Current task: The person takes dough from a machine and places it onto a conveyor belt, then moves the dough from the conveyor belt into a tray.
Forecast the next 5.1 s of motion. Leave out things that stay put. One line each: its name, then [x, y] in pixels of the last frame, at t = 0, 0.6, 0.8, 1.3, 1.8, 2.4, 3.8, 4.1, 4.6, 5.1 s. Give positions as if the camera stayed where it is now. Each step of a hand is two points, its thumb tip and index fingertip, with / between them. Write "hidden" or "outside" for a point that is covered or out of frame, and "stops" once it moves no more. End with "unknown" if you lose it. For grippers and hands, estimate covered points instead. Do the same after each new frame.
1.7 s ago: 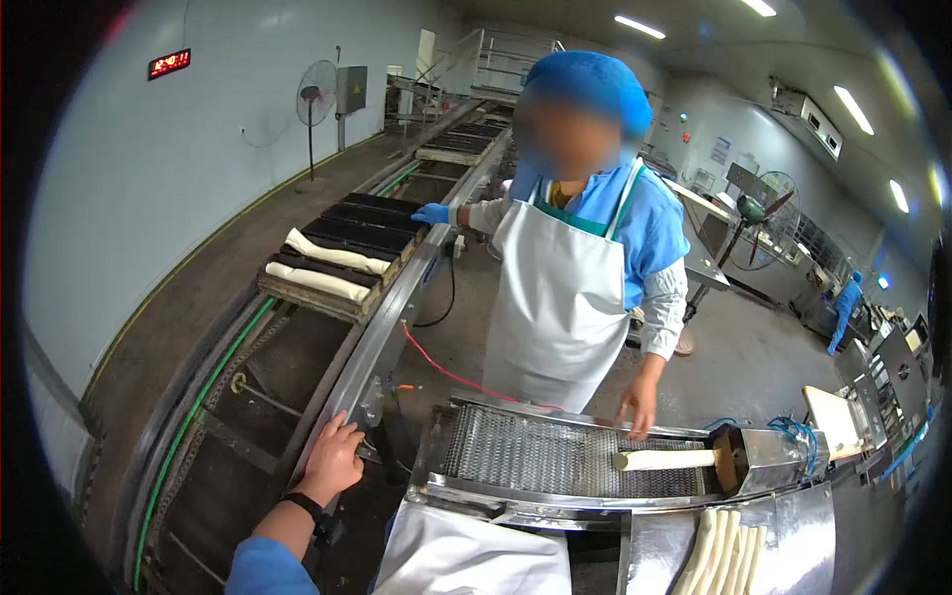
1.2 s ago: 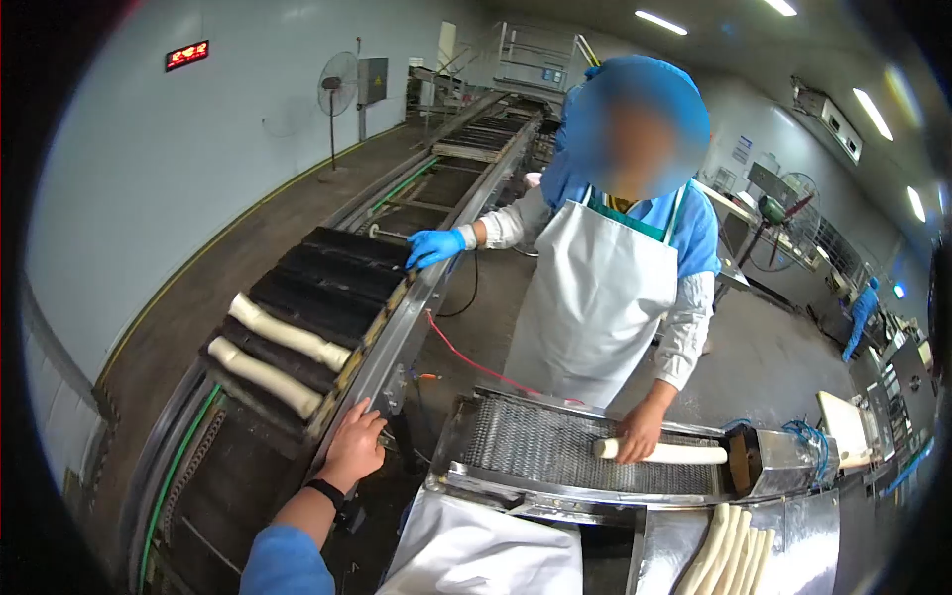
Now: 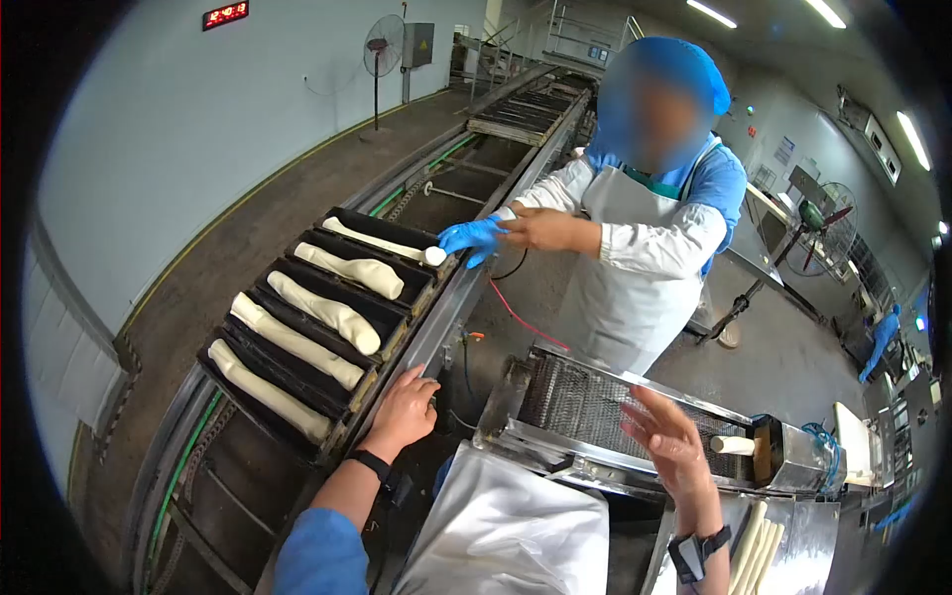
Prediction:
pale dough log: [295, 341] [276, 355] [271, 358] [243, 413] [220, 462] [220, 462] hidden hidden hidden hidden

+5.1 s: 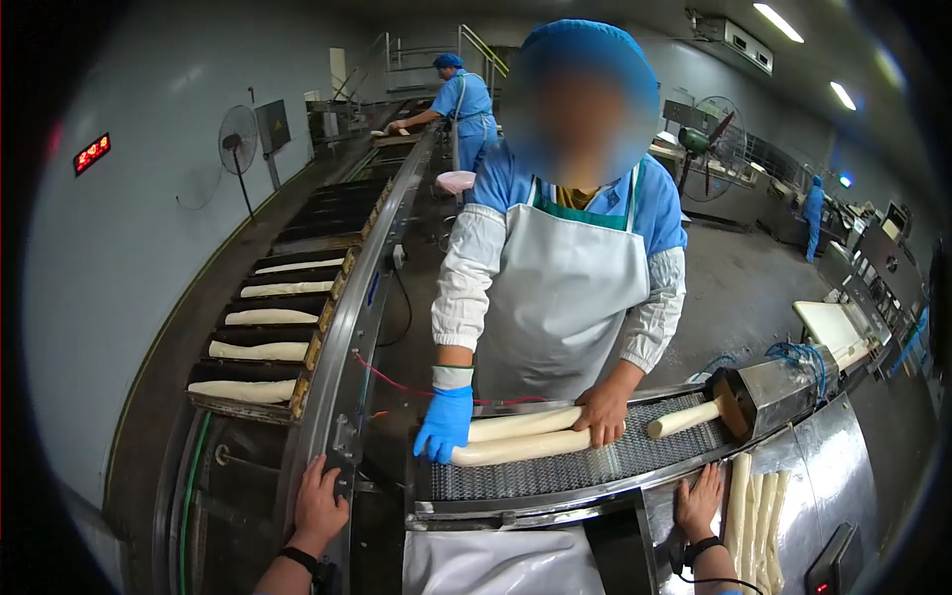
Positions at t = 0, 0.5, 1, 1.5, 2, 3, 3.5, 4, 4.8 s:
pale dough log: [684, 419] [684, 419] [657, 429] [672, 457] [732, 519] [719, 518] [689, 526] [352, 351] [217, 470]
pale dough log: [736, 513] [736, 513] [736, 513] [736, 513] [736, 513] [736, 525] [713, 533] [403, 404] [214, 573]
left hand: [339, 499]/[336, 472] [359, 508]/[356, 483] [374, 512]/[370, 487] [367, 510]/[363, 485] [365, 511]/[360, 484] [348, 502]/[345, 477] [346, 502]/[342, 476] [341, 498]/[338, 473] [340, 500]/[332, 473]
right hand: [684, 484]/[711, 465] [691, 481]/[712, 461] [614, 447]/[616, 436] [706, 483]/[721, 467] [719, 583]/[750, 580] [693, 574]/[716, 559] [678, 551]/[680, 534] [400, 396]/[405, 290] [738, 556]/[775, 528]

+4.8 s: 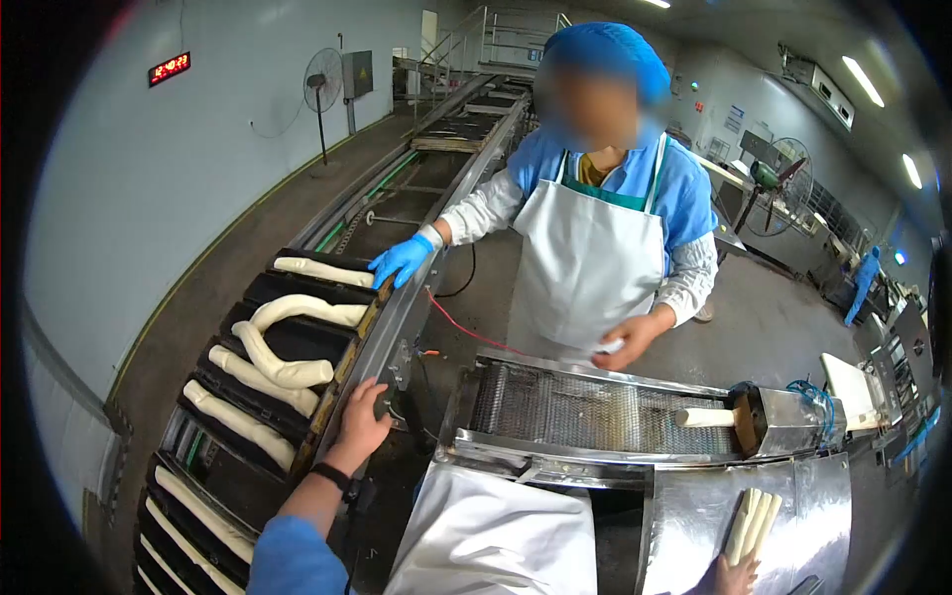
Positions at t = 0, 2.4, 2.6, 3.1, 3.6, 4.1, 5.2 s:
pale dough log: [268, 361] [213, 499] [211, 519] [166, 519] hidden hidden hidden
left hand: [382, 414]/[382, 387] [201, 488]/[199, 471] [187, 494]/[185, 498] [376, 420]/[384, 393] [378, 410]/[386, 387] [380, 407]/[384, 384] [404, 422]/[408, 398]
right hand: [721, 568]/[760, 549] [721, 564]/[759, 545] [725, 544]/[763, 526] [711, 552]/[753, 529] [706, 540]/[724, 515] [700, 506]/[721, 498] [703, 467]/[723, 464]

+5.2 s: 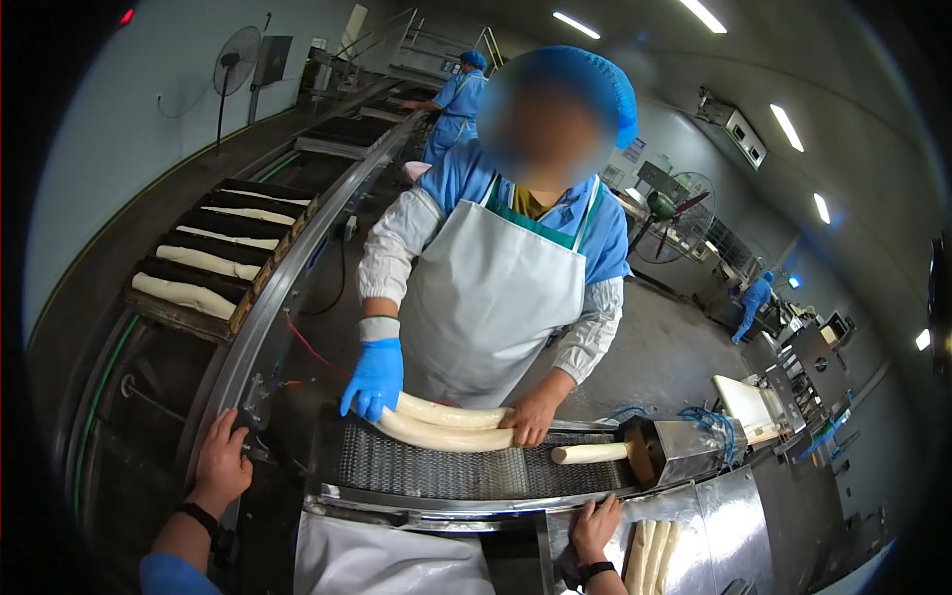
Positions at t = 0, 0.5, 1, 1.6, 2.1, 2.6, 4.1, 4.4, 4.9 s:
pale dough log: [591, 452] [591, 452] [518, 442] [475, 451] [584, 528] hidden [616, 569] stops
right hand: [590, 503]/[612, 497] [561, 487]/[584, 466] [480, 454]/[481, 431] [429, 465]/[426, 448] [613, 575]/[636, 568] unknown

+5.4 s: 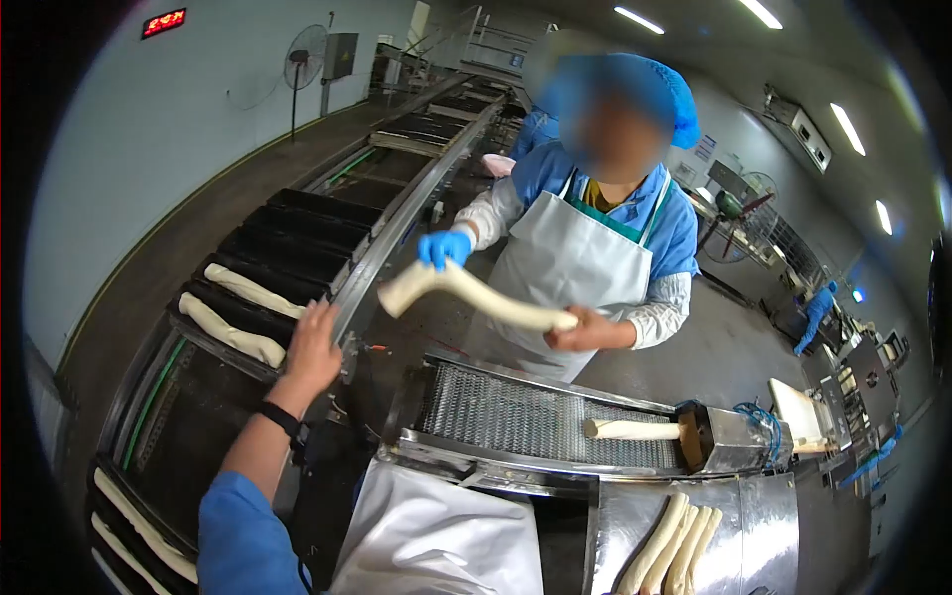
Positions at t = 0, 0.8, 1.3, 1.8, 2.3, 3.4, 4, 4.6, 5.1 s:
pale dough log: [654, 543] [273, 258] [181, 355] [181, 355] [181, 355] hidden hidden hidden hidden
pale dough log: [671, 549] [350, 258] [214, 313] [214, 313] [214, 313] hidden hidden hidden hidden
pale dough log: [256, 293] [177, 346] [161, 380] [156, 439] [156, 439] hidden hidden hidden hidden
pale dough log: hidden hidden [646, 433] [646, 433] [646, 433] [613, 428] [678, 539] [680, 530] [680, 530]
left hand: [332, 346]/[333, 307] [259, 378]/[266, 378] [236, 400]/[230, 376] [322, 382]/[327, 358] [323, 398]/[334, 372] [332, 398]/[335, 372] [329, 396]/[335, 372] stops
right hand: [615, 594]/outside [533, 250]/[464, 204] [563, 431]/[558, 424] [672, 559]/[701, 554] [664, 570]/[696, 566] [599, 469]/[614, 453] outside [653, 568]/[703, 565] [648, 589]/[691, 587]

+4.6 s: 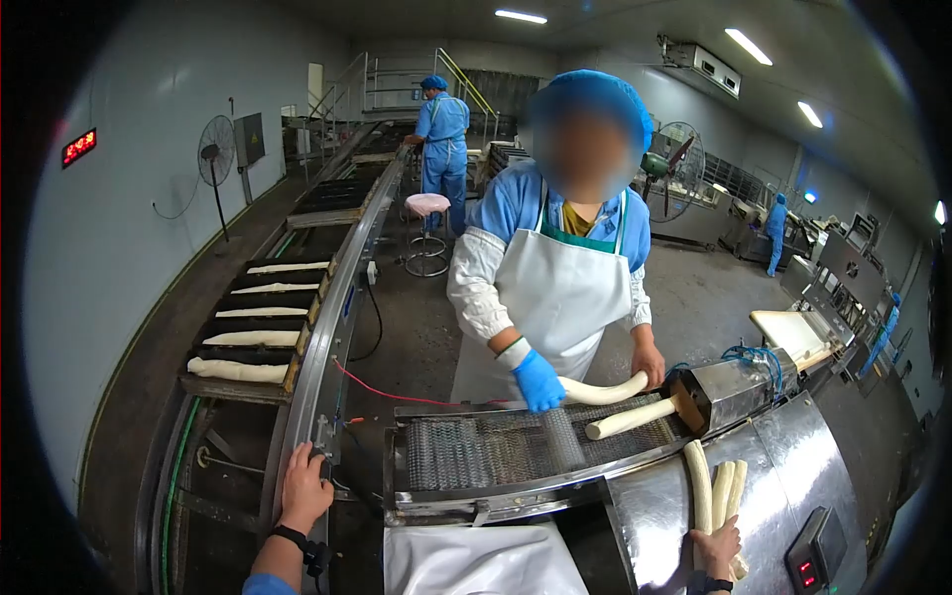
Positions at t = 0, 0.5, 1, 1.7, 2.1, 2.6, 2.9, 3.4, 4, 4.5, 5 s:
pale dough log: hidden hidden hidden [647, 416] [647, 416] [647, 416] [647, 416] [621, 425] [583, 452] [443, 428] [223, 410]
left hand: [323, 483]/[320, 461] [322, 482]/[320, 461] [324, 484]/[322, 461] [325, 484]/[322, 460] [326, 483]/[323, 459] [342, 474]/[329, 453] [489, 482]/[483, 449] [541, 456]/[529, 428] [526, 480]/[517, 459] [393, 368]/[413, 364] [250, 387]/[249, 377]
right hand: [692, 538]/[742, 516] [698, 557]/[741, 539] [738, 567]/[744, 578] [685, 547]/[732, 521] [688, 542]/[723, 519] [680, 573]/[709, 549] [683, 566]/[721, 540] [686, 558]/[722, 527] [680, 556]/[710, 524] [675, 559]/[701, 536] [671, 558]/[696, 536]

